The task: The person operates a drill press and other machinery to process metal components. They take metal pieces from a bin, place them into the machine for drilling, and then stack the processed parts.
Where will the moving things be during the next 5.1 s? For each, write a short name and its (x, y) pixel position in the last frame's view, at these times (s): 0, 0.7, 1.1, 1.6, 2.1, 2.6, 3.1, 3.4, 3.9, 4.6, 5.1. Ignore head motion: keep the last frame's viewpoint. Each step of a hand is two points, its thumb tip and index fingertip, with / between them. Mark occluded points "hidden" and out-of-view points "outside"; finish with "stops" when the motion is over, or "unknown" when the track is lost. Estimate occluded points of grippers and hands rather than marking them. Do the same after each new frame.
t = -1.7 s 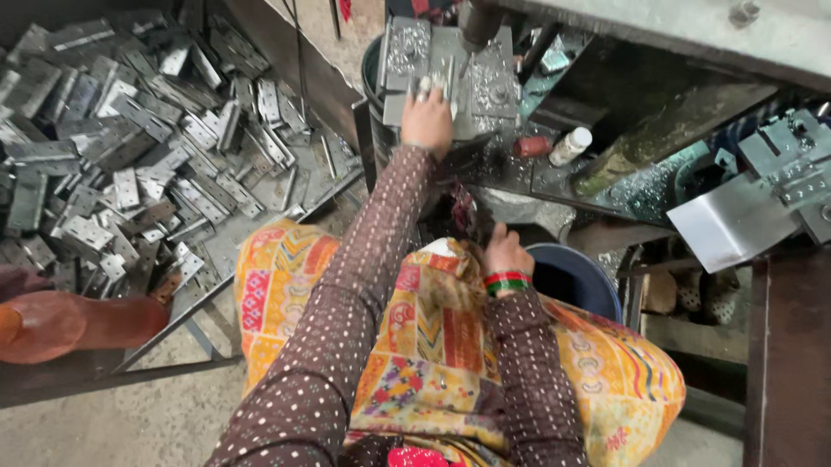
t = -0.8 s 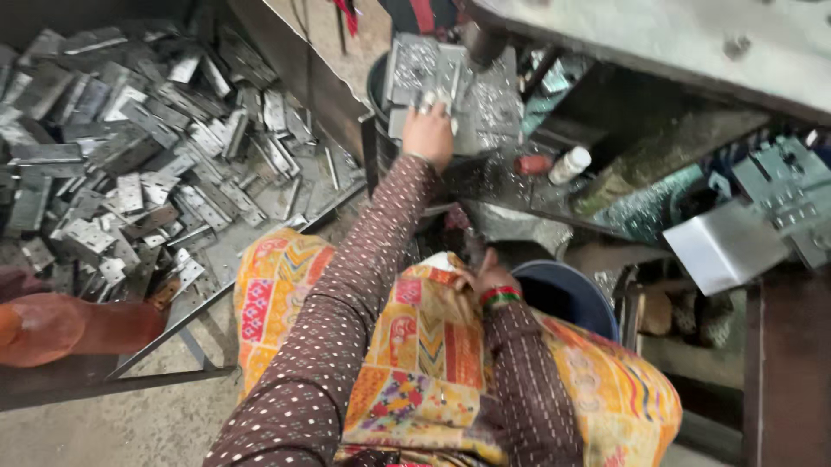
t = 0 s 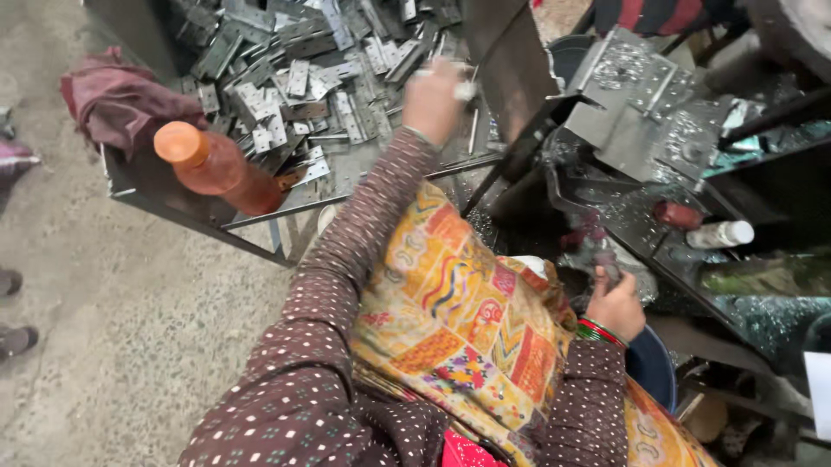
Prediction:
cloth-wrapped lever handle: (602, 259) (603, 264) (598, 268) (600, 258) (575, 261) (592, 258) (587, 258) (575, 260) (570, 262) (599, 258) (597, 261)
steel hinge: hidden (340, 88) (624, 89) (644, 143) (654, 123) (660, 109) (662, 103) (667, 95) (672, 85) (645, 154) (622, 124)
left hand: (455, 97)/(460, 84) (350, 98)/(349, 95) (573, 129)/(584, 107) (615, 187)/(616, 172) (632, 159)/(625, 154) (635, 143)/(634, 138) (627, 141)/(626, 139) (629, 134)/(629, 133) (640, 129)/(637, 127) (640, 174)/(658, 161) (605, 154)/(612, 119)
right hand: (596, 266)/(620, 276) (599, 274)/(619, 283) (598, 270)/(616, 279) (594, 266)/(613, 276) (552, 273)/(594, 273) (563, 273)/(605, 278) (561, 275)/(603, 278) (541, 284)/(593, 273) (539, 278)/(592, 265) (586, 264)/(616, 278) (587, 266)/(614, 279)

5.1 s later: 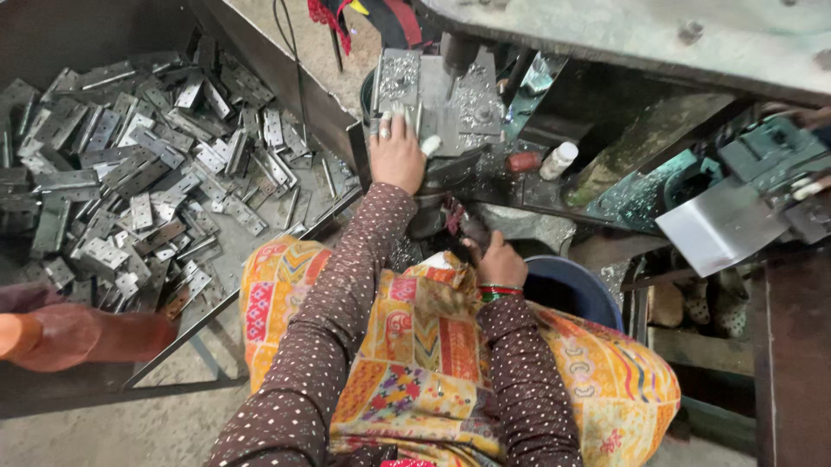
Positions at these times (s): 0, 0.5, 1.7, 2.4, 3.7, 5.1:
cloth-wrapped lever handle: (474, 231) (469, 235) (468, 244) (469, 244) (491, 234) (476, 244)
steel hinge: (413, 122) (429, 109) (428, 85) (430, 79) (437, 69) (437, 69)
steel hinge: hidden hidden hidden hidden (178, 200) (439, 118)
left hand: (418, 149)/(405, 123) (437, 138)/(433, 123) (430, 122)/(429, 116) (436, 126)/(435, 121) (197, 204)/(189, 196) (439, 144)/(435, 134)
right hand: (466, 240)/(497, 237) (456, 260)/(491, 242) (453, 272)/(489, 241) (458, 271)/(489, 246) (489, 241)/(511, 239) (463, 269)/(494, 248)

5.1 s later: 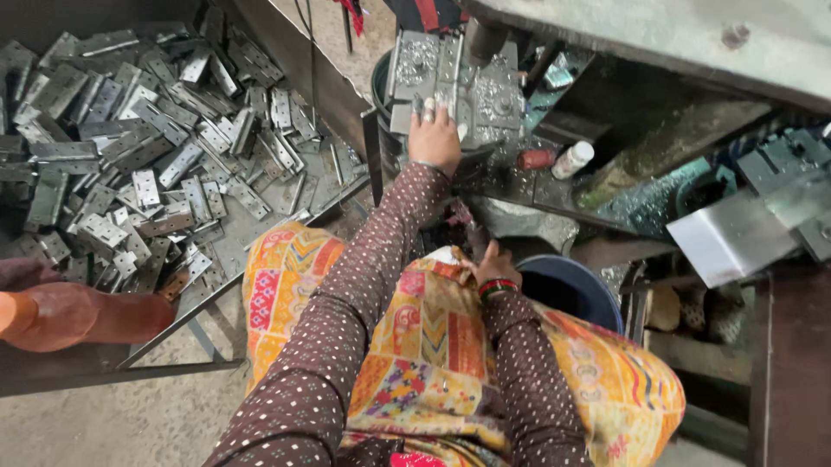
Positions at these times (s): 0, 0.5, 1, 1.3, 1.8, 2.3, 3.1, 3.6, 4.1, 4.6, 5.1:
steel hinge: (452, 108) (449, 98) (451, 90) (453, 98) (453, 87) (455, 63) (454, 88) (454, 126) (442, 99) (449, 98) (451, 81)
left hand: (450, 134)/(446, 124) (447, 131)/(444, 123) (452, 123)/(448, 111) (448, 131)/(446, 126) (447, 123)/(446, 119) (451, 114)/(450, 113) (464, 110)/(463, 102) (453, 166)/(450, 146) (448, 137)/(442, 127) (446, 124)/(443, 112) (448, 116)/(447, 108)
right hand: (463, 262)/(494, 243) (454, 269)/(490, 237) (455, 272)/(487, 245) (460, 269)/(493, 246) (451, 271)/(490, 244) (452, 266)/(490, 237) (470, 243)/(498, 236) (471, 243)/(500, 240) (455, 263)/(485, 241) (454, 276)/(492, 244) (451, 270)/(490, 236)

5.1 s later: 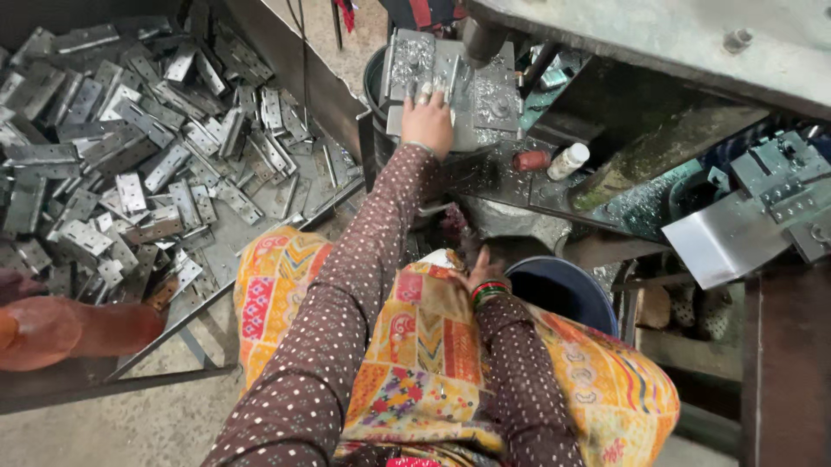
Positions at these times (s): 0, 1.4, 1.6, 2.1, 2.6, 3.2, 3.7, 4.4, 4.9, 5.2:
cloth-wrapped lever handle: (467, 241) (485, 236) (489, 240) (491, 239) (492, 242) (486, 242) (486, 240) (474, 248) (471, 246) (479, 236)
steel hinge: hidden (130, 216) (130, 216) (135, 207) (204, 154) (442, 119) (464, 133) (459, 112) (456, 97) (454, 92)
left hand: (446, 118)/(445, 110) (235, 197)/(231, 193) (184, 232)/(188, 231) (192, 226)/(191, 219) (237, 169)/(217, 152) (458, 142)/(437, 103) (457, 157)/(453, 147) (453, 139)/(449, 129) (452, 136)/(451, 123) (448, 130)/(448, 121)
right hand: (450, 273)/(489, 239) (479, 255)/(512, 252) (482, 252)/(514, 251) (482, 251)/(514, 250) (485, 255)/(516, 252) (474, 256)/(506, 253) (474, 253)/(505, 253) (459, 279)/(495, 254) (455, 274)/(489, 248) (466, 262)/(500, 247)

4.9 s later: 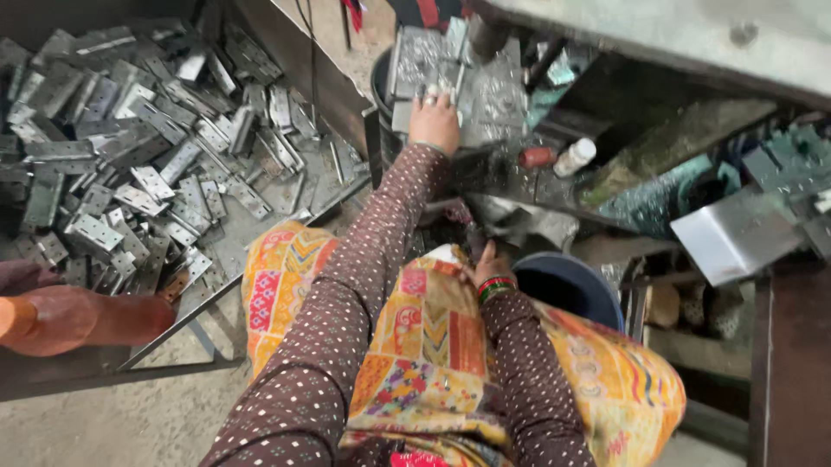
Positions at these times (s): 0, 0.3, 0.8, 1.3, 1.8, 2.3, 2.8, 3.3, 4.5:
steel hinge: (453, 84) (452, 80) (452, 72) (457, 81) (470, 116) (442, 119) (448, 100) (446, 98) (449, 77)
left hand: (452, 126)/(451, 114) (448, 120)/(448, 112) (446, 119)/(447, 112) (452, 126)/(452, 121) (460, 123)/(461, 106) (437, 154)/(434, 127) (452, 127)/(446, 114) (445, 125)/(442, 114) (447, 112)/(445, 107)
right hand: (459, 265)/(493, 239) (469, 252)/(502, 238) (462, 266)/(509, 231) (476, 246)/(507, 243) (470, 240)/(497, 235) (470, 241)/(501, 238) (452, 262)/(494, 232) stops

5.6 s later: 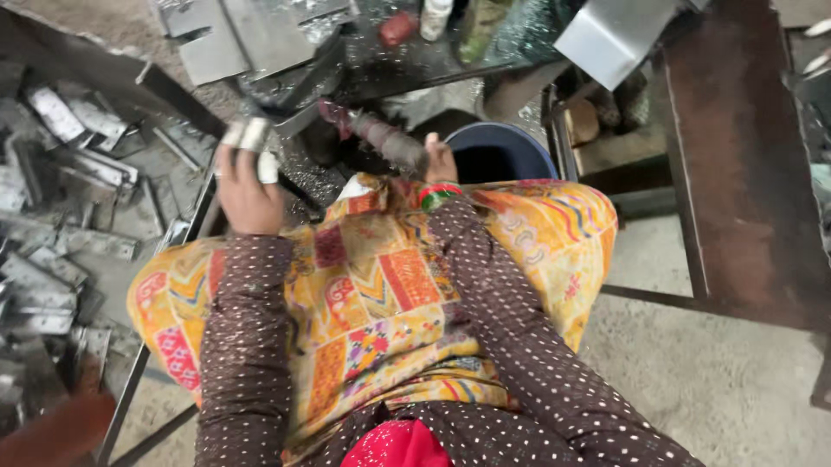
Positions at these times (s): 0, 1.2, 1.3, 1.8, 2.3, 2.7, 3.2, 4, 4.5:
cloth-wrapped lever handle: (392, 143) (409, 150) (409, 150) (409, 150) (409, 150) (409, 150) (382, 132) (388, 165) (382, 159)
steel hinge: hidden hidden hidden hidden hidden hidden (60, 285) (62, 171) (285, 54)
left hand: (270, 160)/(258, 132) (271, 163)/(246, 143) (270, 160)/(246, 140) (268, 149)/(247, 131) (264, 165)/(244, 142) (261, 140)/(232, 118) (90, 293)/(73, 289) (79, 201)/(78, 178) (295, 92)/(288, 73)
right hand: (416, 142)/(422, 145) (420, 154)/(429, 157) (420, 157)/(429, 158) (429, 164)/(437, 165) (484, 152)/(490, 150) (459, 120)/(453, 110) (392, 145)/(404, 123) (392, 190)/(401, 152) (391, 184)/(396, 145)

